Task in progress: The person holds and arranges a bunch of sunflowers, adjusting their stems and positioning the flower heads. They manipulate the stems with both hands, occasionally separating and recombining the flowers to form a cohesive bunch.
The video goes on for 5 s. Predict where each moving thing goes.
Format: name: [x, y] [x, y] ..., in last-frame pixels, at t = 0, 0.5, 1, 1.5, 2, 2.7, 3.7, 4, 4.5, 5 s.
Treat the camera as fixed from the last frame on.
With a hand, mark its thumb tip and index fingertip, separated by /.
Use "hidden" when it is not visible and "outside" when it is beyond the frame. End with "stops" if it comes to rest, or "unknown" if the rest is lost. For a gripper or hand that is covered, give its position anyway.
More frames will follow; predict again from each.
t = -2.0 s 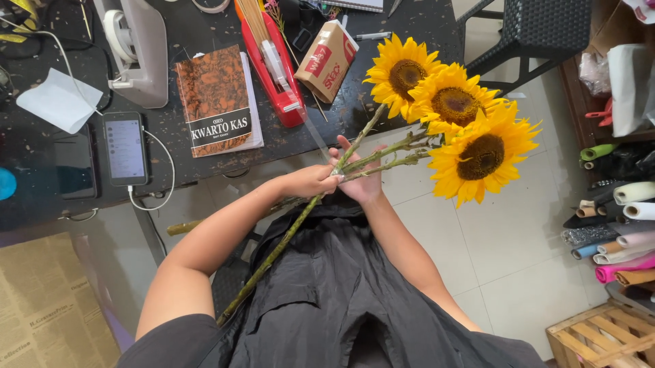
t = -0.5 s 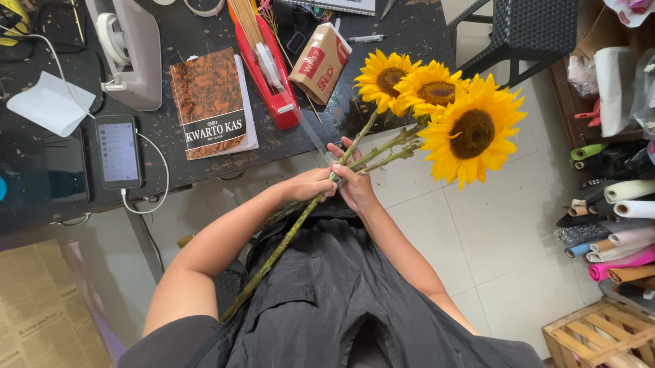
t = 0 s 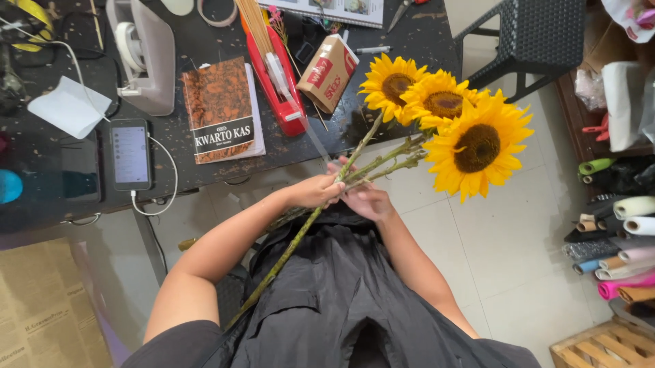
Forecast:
bunch of three sunflowers: [395, 150] [411, 179] [415, 226] [371, 180] [371, 181] [371, 177] [426, 177] [424, 160] [376, 90] [291, 79]
strip of clear tape: [318, 145] [320, 169] [321, 180] [301, 173] [303, 176] [306, 178] [325, 147] [332, 141] [330, 158] [340, 215]
left hand: [343, 185]/[337, 196] [342, 218]/[328, 226] [336, 254]/[327, 253] [308, 231]/[298, 243] [310, 233]/[301, 245] [312, 232]/[303, 243] [318, 235]/[307, 240] [305, 219]/[291, 210] [279, 180]/[274, 193] [249, 156]/[241, 181]
right hand: [353, 192]/[343, 155] [306, 104]/[300, 126] [302, 134]/[305, 144] [294, 126]/[300, 140] [300, 132]/[309, 150] [301, 134]/[307, 142] [333, 115]/[338, 110] [362, 131]/[363, 129] [369, 163]/[373, 164] [363, 242]/[384, 240]

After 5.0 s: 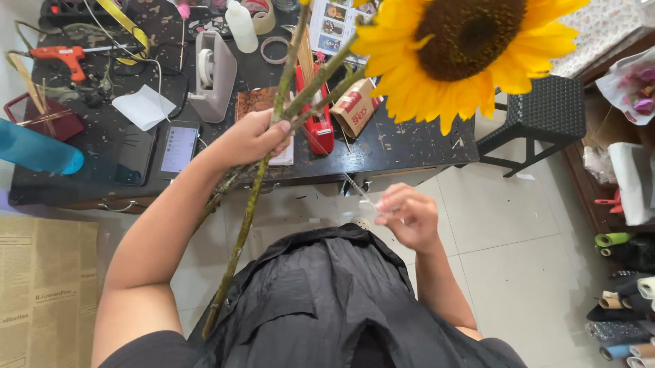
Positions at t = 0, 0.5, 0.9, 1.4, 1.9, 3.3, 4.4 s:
bunch of three sunflowers: [334, 67] [374, 88] [386, 96] [377, 134] [383, 135] [376, 114] [345, 106]
strip of clear tape: [357, 190] [356, 195] [315, 193] [304, 112] hidden [311, 174] [293, 162]
left hand: [290, 126]/[279, 147] [312, 148]/[302, 157] [322, 149]/[311, 153] [327, 165]/[316, 158] [322, 170]/[313, 171] [309, 168]/[301, 175] [293, 170]/[290, 162]
right hand: [376, 215]/[395, 219] [366, 235]/[386, 237] [298, 262]/[316, 272] [294, 79]/[303, 76] [271, 293]/[250, 276] [312, 169]/[321, 178] [290, 152]/[303, 159]

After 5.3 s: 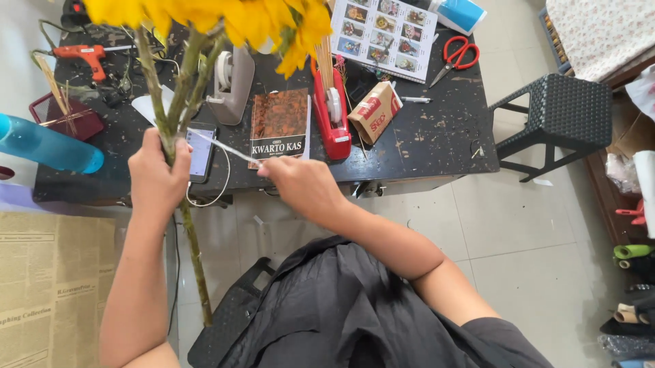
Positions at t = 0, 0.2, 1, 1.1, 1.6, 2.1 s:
bunch of three sunflowers: [184, 82] [260, 101] [437, 134] [438, 134] [472, 89] [497, 38]
strip of clear tape: [223, 146] [256, 155] [377, 141] [388, 140] [435, 135] [465, 97]
left hand: [185, 144]/[177, 145] [241, 166]/[230, 158] [398, 170]/[399, 160] [402, 170]/[397, 169] [445, 145]/[441, 131] [469, 92]/[467, 82]
right hand: [268, 171]/[272, 172] [262, 167]/[275, 171] [366, 152]/[366, 140] [359, 141]/[359, 131] [442, 145]/[436, 122] [483, 103]/[470, 108]

